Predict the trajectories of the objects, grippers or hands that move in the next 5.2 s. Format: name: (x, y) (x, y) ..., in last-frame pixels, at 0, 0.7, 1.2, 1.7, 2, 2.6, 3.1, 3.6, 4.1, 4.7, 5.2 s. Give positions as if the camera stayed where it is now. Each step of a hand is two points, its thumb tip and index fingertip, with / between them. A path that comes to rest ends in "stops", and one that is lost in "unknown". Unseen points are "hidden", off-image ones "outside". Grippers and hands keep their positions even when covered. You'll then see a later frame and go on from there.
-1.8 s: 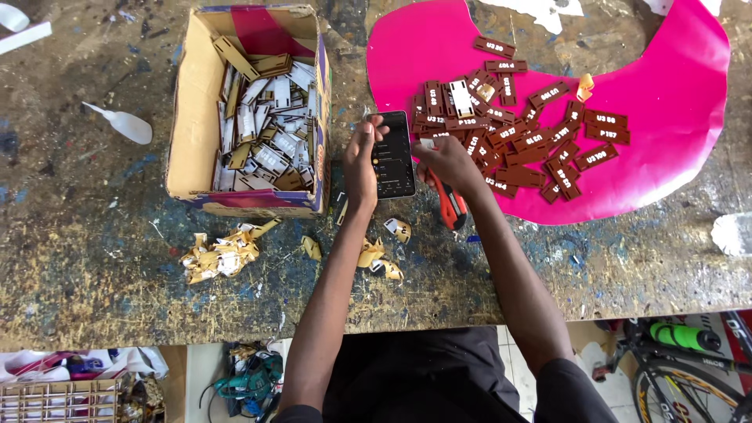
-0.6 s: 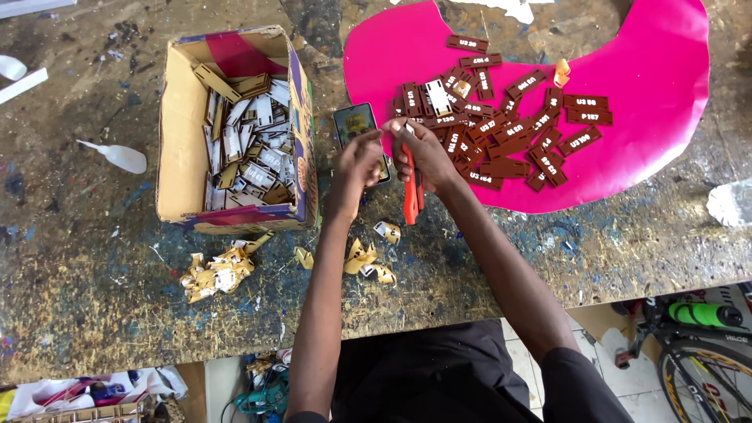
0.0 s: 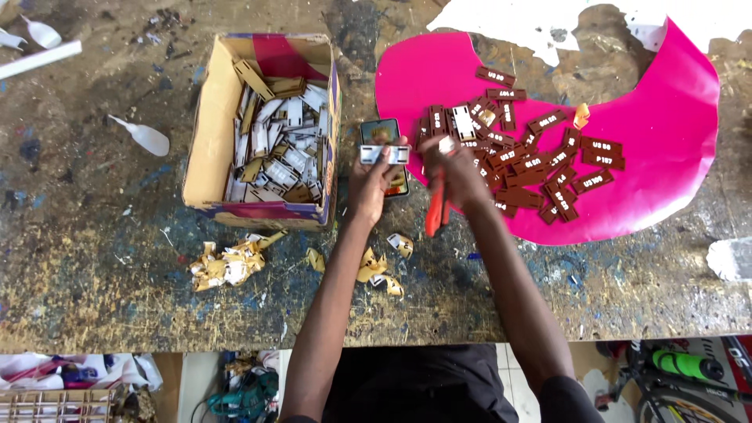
orange utility knife: (437, 200) (421, 207) (426, 210) (429, 211) (432, 215) (431, 210) (431, 210) (431, 206) (432, 204) (439, 197) (440, 197)
brown number tag U3 37: (384, 154) (368, 147) (383, 142) (382, 144) (386, 145) (382, 141) (385, 143) (387, 142) (388, 142) (391, 149) (392, 152)
left hand: (391, 154)/(387, 141) (387, 149)/(364, 128) (386, 156)/(387, 146) (389, 159)/(394, 153) (388, 162)/(392, 155) (389, 162)/(393, 155) (390, 163)/(394, 157) (394, 160)/(398, 157) (399, 160)/(401, 157) (410, 164)/(404, 156) (390, 154)/(392, 131)
right hand: (426, 159)/(422, 154) (410, 158)/(398, 163) (410, 166)/(404, 180) (411, 169)/(408, 186) (411, 171)/(407, 187) (411, 167)/(404, 182) (410, 169)/(408, 189) (415, 166)/(408, 183) (419, 164)/(412, 182) (417, 167)/(422, 188) (416, 168)/(417, 189)

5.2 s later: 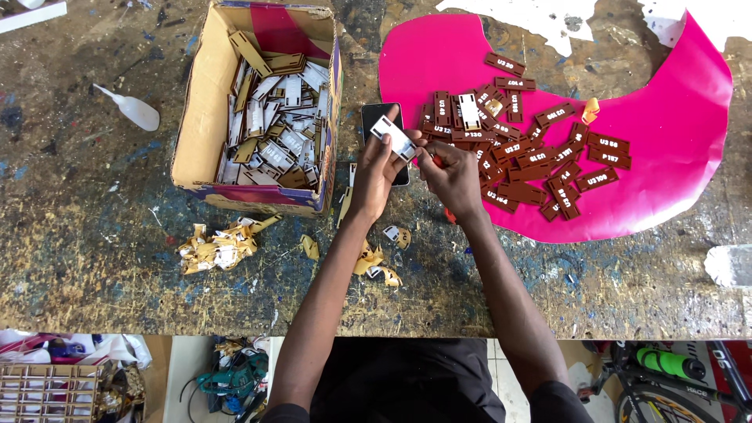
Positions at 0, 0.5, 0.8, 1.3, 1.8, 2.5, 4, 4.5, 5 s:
orange utility knife: (442, 188) (431, 196) (438, 198) (430, 205) (432, 200) (441, 231) (436, 196) stops
brown number tag U3 37: (394, 139) (394, 139) (402, 141) (406, 147) (394, 151) (391, 152) (407, 147) stops
white masking paper piece: hidden hidden hidden hidden (414, 150) (388, 230) (373, 225) stops
left hand: (391, 140)/(394, 116) (393, 144)/(400, 120) (391, 142)/(409, 126) (400, 140)/(410, 115) (377, 135)/(399, 124) (393, 144)/(407, 132) (408, 154)/(416, 128) stops
right hand: (418, 157)/(418, 179) (419, 155)/(412, 171) (409, 161)/(411, 172) (409, 167)/(412, 178) (424, 167)/(426, 177) (401, 244)/(387, 226) (420, 155)/(412, 170) stops

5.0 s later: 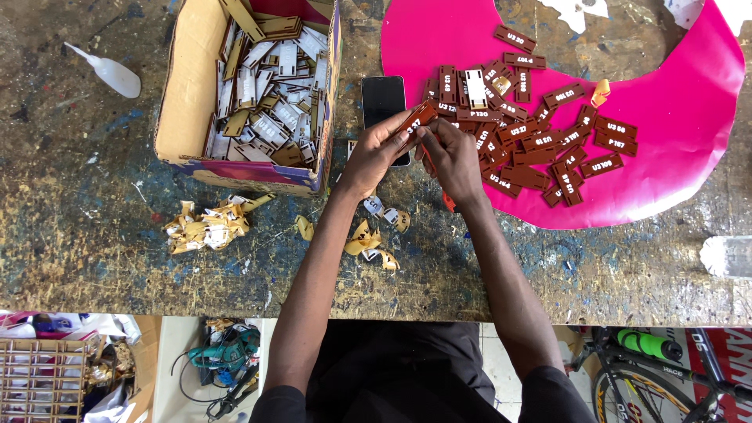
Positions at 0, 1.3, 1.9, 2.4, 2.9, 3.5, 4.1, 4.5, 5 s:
orange utility knife: (438, 179) (442, 173) (451, 178) (517, 159) (528, 156) (481, 165) (438, 173) (428, 172) (424, 176)
brown number tag U3 37: (414, 123) (415, 123) (420, 123) (505, 97) hidden hidden hidden hidden hidden
brown number tag U3 187: (475, 89) (475, 89) (475, 89) (475, 89) (475, 89) (470, 79) (417, 86) (379, 107) (390, 124)
left hand: (415, 133)/(424, 106) (414, 135)/(422, 106) (418, 136)/(417, 125) (406, 129)/(408, 123) (399, 124)/(405, 117) (399, 126)/(407, 118) (407, 115)/(407, 104) (387, 126)/(388, 109) (403, 118)/(405, 105)
right hand: (424, 136)/(418, 150) (422, 136)/(418, 150) (430, 130)/(434, 126) (522, 101)/(525, 95) (545, 100)/(542, 90) (458, 91)/(484, 98) (423, 119)/(427, 127) (417, 124)/(414, 122) (417, 119)/(420, 126)

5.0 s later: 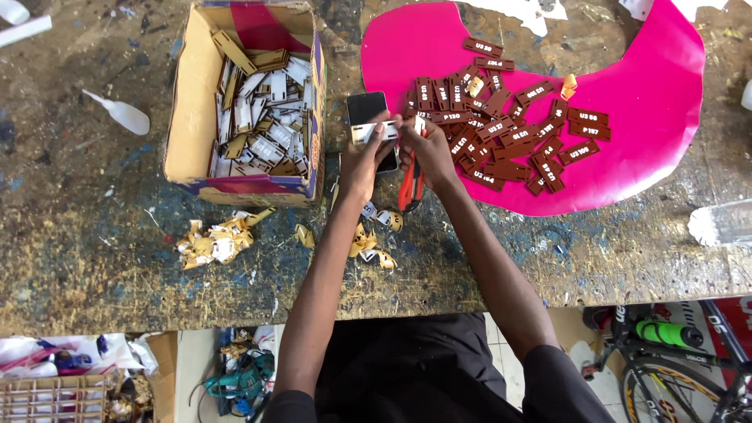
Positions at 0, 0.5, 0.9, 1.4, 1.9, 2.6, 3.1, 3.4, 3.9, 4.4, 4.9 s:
orange utility knife: (411, 176) (420, 139) (413, 140) (415, 138) (420, 140) (421, 135) (416, 136) (406, 142) (416, 145) (397, 158) (419, 155)
brown number tag U3 187: (375, 132) (359, 116) (362, 116) (366, 116) (367, 118) (378, 117) (376, 116) (383, 122) (387, 120) (367, 135) (351, 124)
left hand: (385, 125)/(387, 114) (372, 121)/(371, 108) (379, 128)/(377, 112) (384, 129)/(382, 116) (386, 131)/(386, 119) (380, 127)/(373, 114) (377, 125)/(372, 121) (385, 128)/(378, 125) (381, 126)/(377, 104) (352, 128)/(350, 109) (331, 109)/(354, 92)
right hand: (399, 125)/(403, 131) (402, 132)/(397, 128) (392, 136)/(394, 133) (397, 133)/(398, 137) (400, 132)/(401, 143) (399, 129)/(407, 138) (388, 140)/(402, 134) (389, 148)/(399, 146) (391, 151)/(393, 147) (371, 161)/(379, 155) (391, 164)/(396, 166)

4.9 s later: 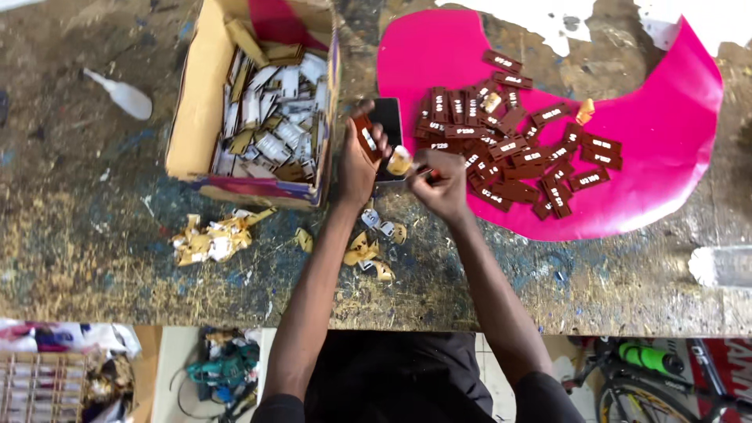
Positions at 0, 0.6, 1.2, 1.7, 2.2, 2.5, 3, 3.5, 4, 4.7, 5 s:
orange utility knife: (432, 174) (439, 224) (428, 193) (415, 195) (415, 192) (418, 193) (418, 193) (417, 193) (419, 193) (423, 193) (423, 176)
brown number tag U3 187: (368, 137) (390, 134) (399, 136) (406, 131) (409, 130) (413, 130) (414, 131) (412, 132) (414, 132) (415, 133) (398, 125)
white masking paper piece: (399, 161) (380, 226) stops
left hand: (348, 119)/(373, 103) (382, 134)/(390, 108) (398, 144)/(389, 127) (392, 142)/(397, 122) (396, 143)/(402, 122) (399, 145)/(404, 121) (400, 146)/(406, 122) (400, 147)/(406, 123) (401, 147)/(406, 122) (404, 147)/(409, 125) (384, 139)/(389, 115)
right hand: (403, 181)/(408, 183) (398, 225)/(411, 228) (418, 146)/(424, 152) (408, 148)/(403, 169) (410, 146)/(406, 170) (410, 146)/(411, 168) (410, 148)/(409, 169) (409, 149)/(413, 168) (409, 146)/(412, 166) (415, 143)/(412, 163) (438, 144)/(425, 147)

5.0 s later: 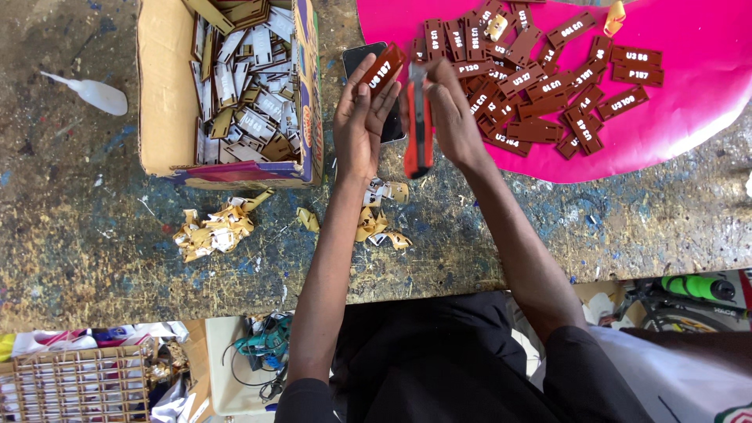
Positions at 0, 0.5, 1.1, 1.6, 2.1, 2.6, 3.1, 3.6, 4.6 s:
orange utility knife: (418, 129) (406, 115) (405, 112) (403, 109) (399, 107) (405, 103) (427, 166) (430, 155) (409, 104)
brown number tag U3 187: (381, 73) (368, 74) (374, 74) (378, 74) (378, 70) (370, 72) (364, 76) (368, 78) (376, 66)
left hand: (366, 92)/(370, 62) (353, 90)/(359, 63) (358, 91)/(366, 66) (363, 92)/(369, 66) (363, 92)/(369, 65) (358, 91)/(362, 62) (347, 89)/(353, 65) (351, 89)/(359, 65) (359, 93)/(367, 65)
right hand: (429, 87)/(415, 93) (382, 120)/(378, 98) (385, 119)/(377, 93) (384, 117)/(379, 90) (382, 116)/(378, 84) (386, 106)/(386, 76) (405, 158)/(373, 154) (405, 139)/(376, 132) (392, 107)/(388, 82)

